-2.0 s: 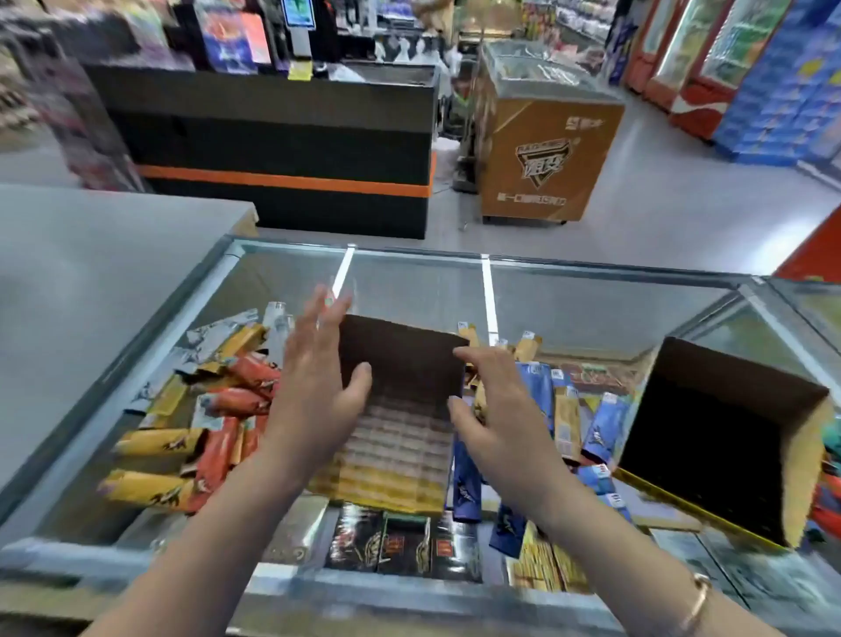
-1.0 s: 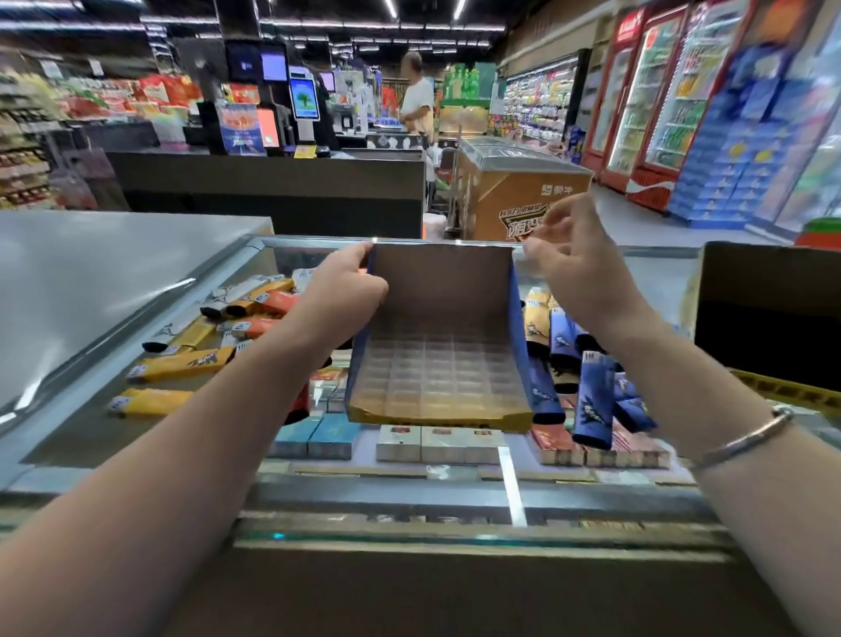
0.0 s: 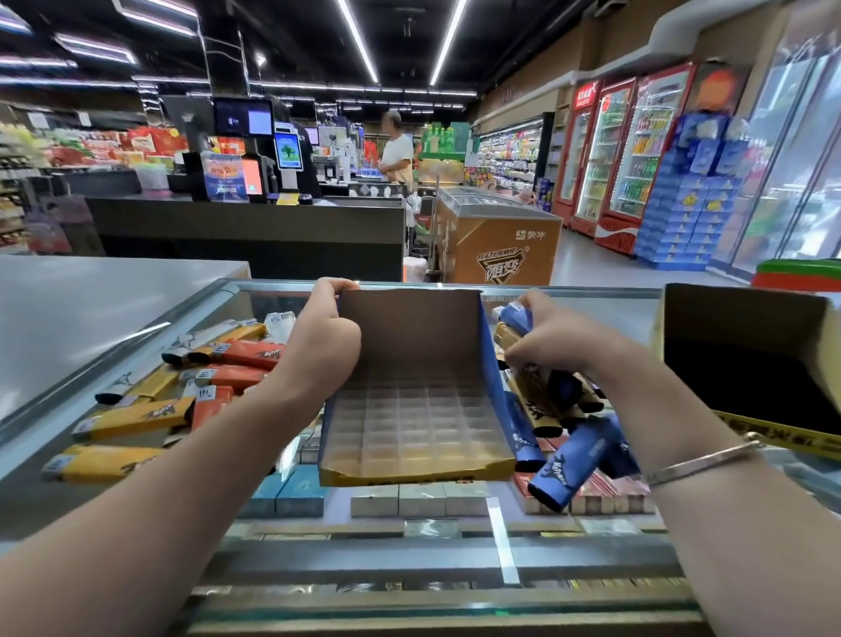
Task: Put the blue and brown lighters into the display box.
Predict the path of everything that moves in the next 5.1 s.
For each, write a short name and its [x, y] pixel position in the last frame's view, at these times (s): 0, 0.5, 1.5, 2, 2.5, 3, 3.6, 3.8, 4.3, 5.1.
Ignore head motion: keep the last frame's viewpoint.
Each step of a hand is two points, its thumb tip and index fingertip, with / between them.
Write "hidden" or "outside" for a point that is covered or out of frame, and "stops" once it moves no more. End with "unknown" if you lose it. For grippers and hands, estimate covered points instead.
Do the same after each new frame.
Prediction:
blue lighter: hidden [514, 303] [376, 310] [366, 329] [364, 328] [362, 342] [362, 342] [362, 342] hidden hidden
blue lighter: hidden hidden hidden hidden hidden [444, 269] [423, 290] [416, 293] [369, 323] [363, 333]
brown lighter: hidden [545, 274] [490, 293] [495, 295] [492, 297] [464, 315] [452, 323] [449, 323] [504, 288] [485, 297]
blue lighter: hidden [570, 251] [509, 282] [510, 285] [504, 284] [492, 288] [476, 300] [474, 300] [531, 269] [510, 277]
left hand: [345, 336]/[363, 288] [388, 296]/[387, 256] [405, 294]/[407, 276] [379, 303]/[386, 294] [372, 298]/[380, 293] [425, 280]/[427, 270] [421, 281]/[428, 273] [412, 278]/[419, 275] [379, 276]/[392, 260] [388, 305]/[376, 294]
right hand: [503, 359]/[510, 317] [504, 279]/[523, 245] [469, 317]/[480, 285] [481, 315]/[485, 280] [478, 314]/[485, 289] [439, 309]/[438, 285] [424, 312]/[411, 295] [419, 308]/[413, 305] [489, 258]/[487, 258] [465, 271]/[460, 277]

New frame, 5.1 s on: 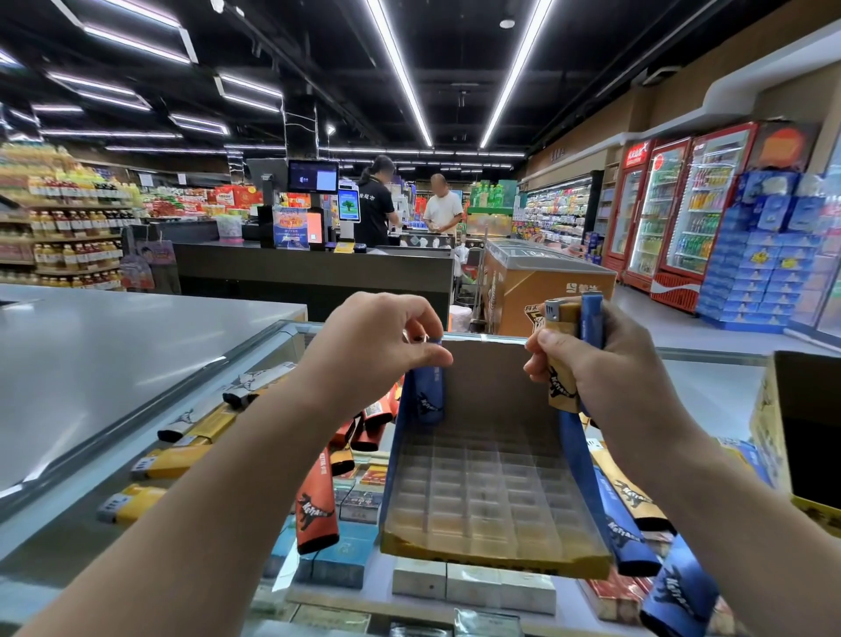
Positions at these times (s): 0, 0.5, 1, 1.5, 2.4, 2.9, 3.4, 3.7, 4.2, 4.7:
brown lighter: [562, 356] [555, 366] [548, 364] [523, 384] [458, 381] stops
blue lighter: [593, 335] [579, 340] [583, 348] [546, 353] [581, 356] [578, 356] [577, 355] [576, 354] [576, 355] [584, 349]
left hand: [453, 358]/[441, 346] [430, 350]/[440, 345] [446, 362]/[456, 325] [504, 351]/[515, 333] [458, 349]/[475, 340] [461, 333]/[475, 334] [455, 337]/[470, 334] [457, 337]/[473, 333] [465, 339]/[474, 342] [464, 365]/[464, 335]
right hand: [539, 326]/[535, 332] [531, 335]/[530, 337] [523, 337]/[522, 332] [492, 363]/[494, 350] [538, 346]/[535, 339] [536, 349]/[534, 340] [535, 350]/[532, 339] [534, 351]/[530, 339] [533, 352]/[529, 340] [541, 340]/[534, 330]

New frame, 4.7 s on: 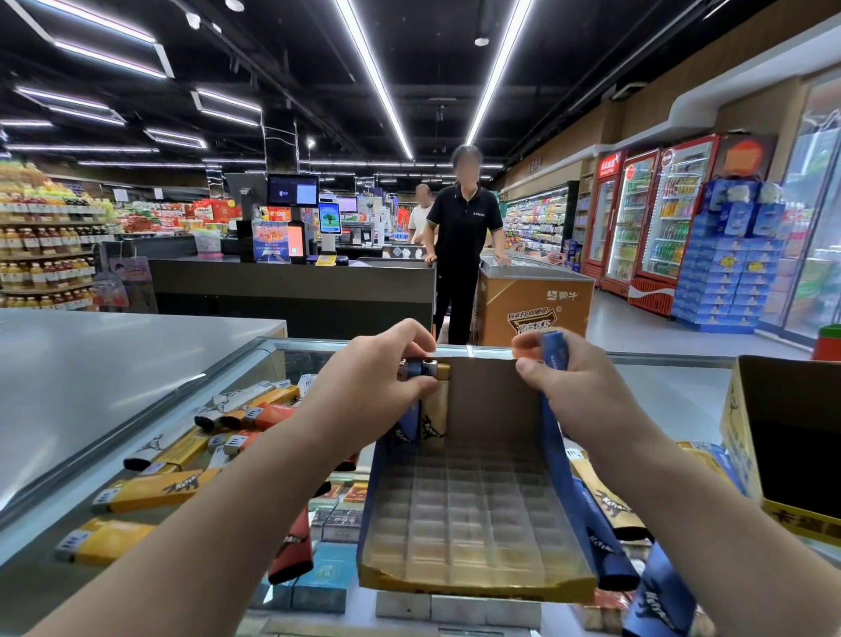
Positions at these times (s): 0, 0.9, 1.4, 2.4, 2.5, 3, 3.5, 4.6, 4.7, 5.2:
blue and yellow display box with grid insert: [477, 475] [475, 478] [474, 477] [465, 473] [464, 473] [471, 473] [467, 471] [468, 461] [467, 461] [458, 461]
blue lighter: [556, 361] [459, 356] [407, 411] [407, 402] stops
brown lighter: hidden hidden hidden hidden hidden hidden hidden [617, 452] [617, 472] [613, 495]
left hand: [440, 380]/[438, 350] [455, 333]/[456, 316] [423, 369]/[433, 357] [415, 368]/[420, 357] [415, 369]/[420, 360] [420, 393]/[426, 332] [434, 413]/[435, 349] [431, 409]/[428, 348] [431, 409]/[428, 348] [424, 406]/[419, 347]
right hand: [515, 353]/[507, 343] [486, 384]/[494, 325] [530, 413]/[495, 360] [535, 412]/[493, 363] [534, 413]/[491, 365] [522, 407]/[489, 359] [563, 454]/[595, 448] [558, 424]/[556, 390] [556, 457]/[539, 415] [553, 471]/[551, 425]

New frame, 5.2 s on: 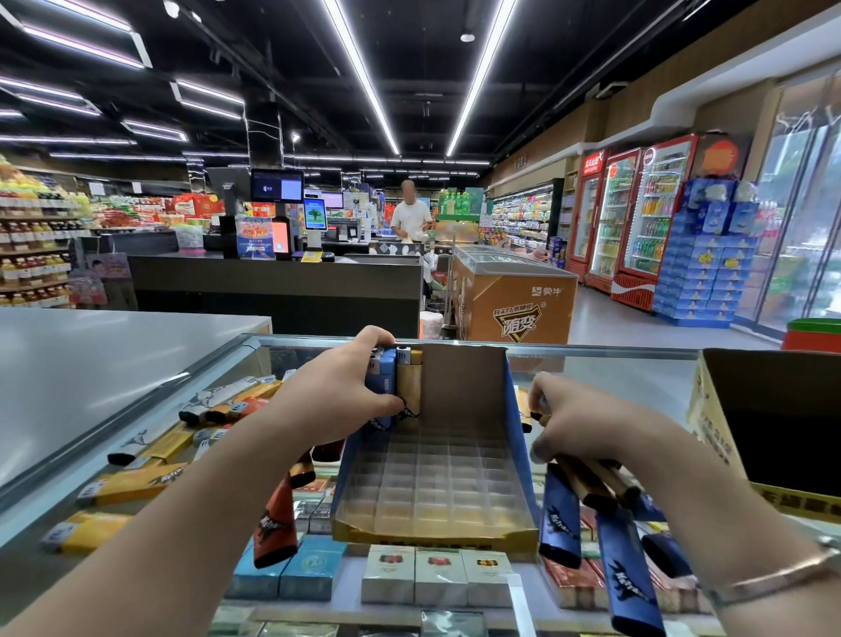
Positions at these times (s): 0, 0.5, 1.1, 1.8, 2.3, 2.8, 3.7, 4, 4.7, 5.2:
blue lighter: [560, 512] [560, 508] [554, 380] [442, 398] [395, 390] [382, 403] hidden hidden hidden [388, 418]
brown lighter: [585, 479] [585, 501] [586, 387] [500, 412] [508, 422] [508, 432] [476, 404] [452, 402] [415, 384] [426, 376]
brown lighter: hidden hidden [610, 387] [523, 397] [528, 408] [529, 417] [512, 399] [498, 403] [517, 401] [517, 405]
left hand: [406, 398]/[402, 341] [406, 399]/[402, 343] [432, 402]/[418, 341] [460, 387]/[465, 357] [413, 365]/[420, 347] [405, 383]/[410, 367] [483, 399]/[459, 391] [486, 388]/[479, 376] [445, 368]/[459, 334] [438, 370]/[438, 340]
right hand: [529, 458]/[528, 415] [523, 458]/[522, 420] [525, 328]/[544, 299] [470, 349]/[487, 313] [477, 367]/[488, 323] [473, 375]/[478, 334] [477, 340]/[489, 306] [463, 343]/[469, 307] [495, 339]/[498, 320] [489, 343]/[493, 325]

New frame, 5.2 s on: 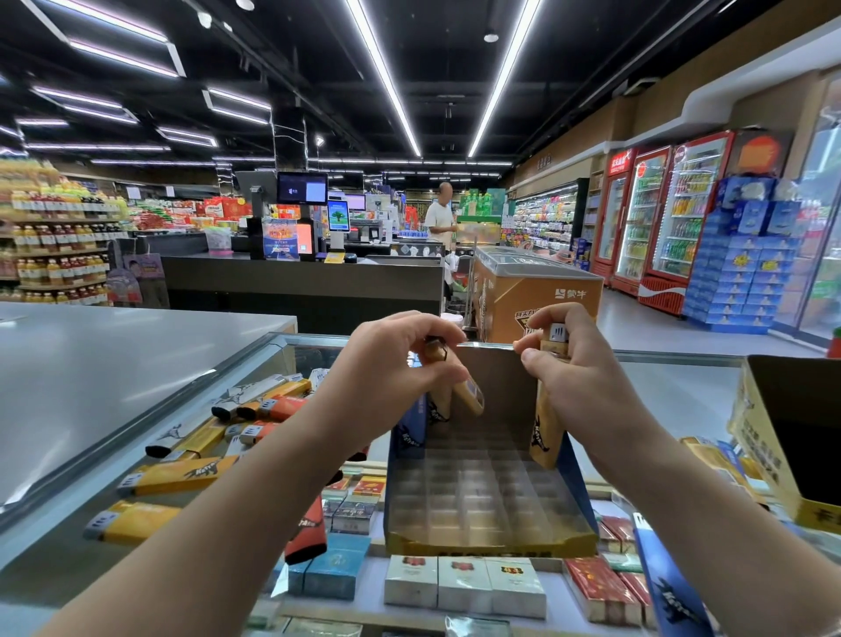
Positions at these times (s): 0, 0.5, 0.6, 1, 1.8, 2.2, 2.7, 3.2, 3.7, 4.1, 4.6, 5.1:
blue and yellow display box with grid insert: [486, 453] [486, 453] [486, 453] [486, 453] [486, 453] [486, 453] [486, 453] [512, 464] stops
brown lighter: [456, 378] [444, 386] [445, 390] [443, 405] [462, 406] [462, 406] [462, 406] [462, 406] hidden hidden hidden hidden
brown lighter: [548, 410] [552, 430] [554, 433] [554, 436] [525, 389] [505, 417] [459, 393] [475, 374] [464, 402] [463, 408] stops
brown lighter: hidden hidden hidden hidden [566, 438] [562, 467] [589, 429] [587, 443] [584, 447] stops
left hand: [467, 372]/[467, 342] [470, 363]/[460, 345] [465, 365]/[461, 347] [461, 381]/[450, 367] [491, 358]/[501, 324] [500, 376]/[505, 359] [466, 357]/[476, 345] [470, 368]/[478, 340] [478, 373]/[490, 356] [477, 376]/[481, 366] [477, 380]/[475, 378] [471, 379]/[480, 367]
right hand: [518, 346]/[524, 327] [517, 367]/[512, 342] [517, 368]/[512, 344] [517, 371]/[514, 350] [510, 393]/[495, 323] [488, 428]/[458, 327] [550, 374]/[529, 326] [542, 379]/[520, 337] [541, 378]/[517, 334] [539, 380]/[518, 339] [538, 380]/[517, 336] [537, 372]/[515, 331]

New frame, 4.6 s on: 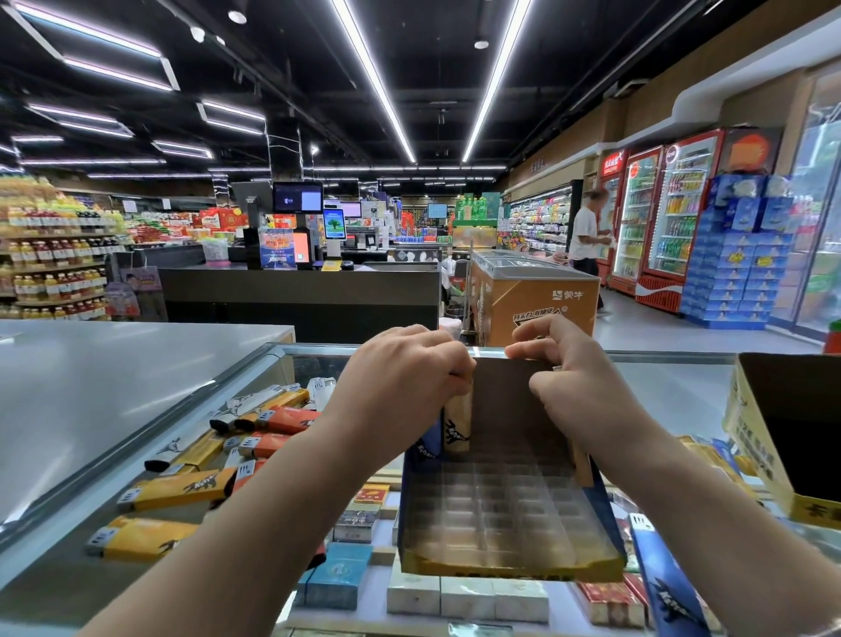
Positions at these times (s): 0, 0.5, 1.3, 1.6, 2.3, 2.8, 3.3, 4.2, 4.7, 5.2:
brown lighter: [580, 450] [576, 451] [493, 412] [455, 400] [450, 419] [451, 416] [466, 423] stops
bunch of blue and brown lighters: hidden hidden hidden hidden hidden hidden [704, 470] [647, 463] [632, 398] [530, 435]
left hand: [471, 385]/[469, 383] [465, 385]/[474, 372] [516, 392]/[508, 369] [484, 378]/[492, 349] [461, 398]/[463, 387] [462, 423]/[483, 360] [479, 425]/[492, 368] [474, 423]/[487, 366] [476, 423]/[487, 365] [497, 385]/[501, 352]
right hand: [532, 384]/[510, 341] [531, 376]/[507, 336] [506, 317]/[460, 336] [512, 373]/[507, 355] [503, 379]/[505, 352] [511, 372]/[507, 351] [616, 428]/[647, 414] [591, 446]/[587, 408] [597, 352]/[597, 336] [482, 381]/[485, 365]

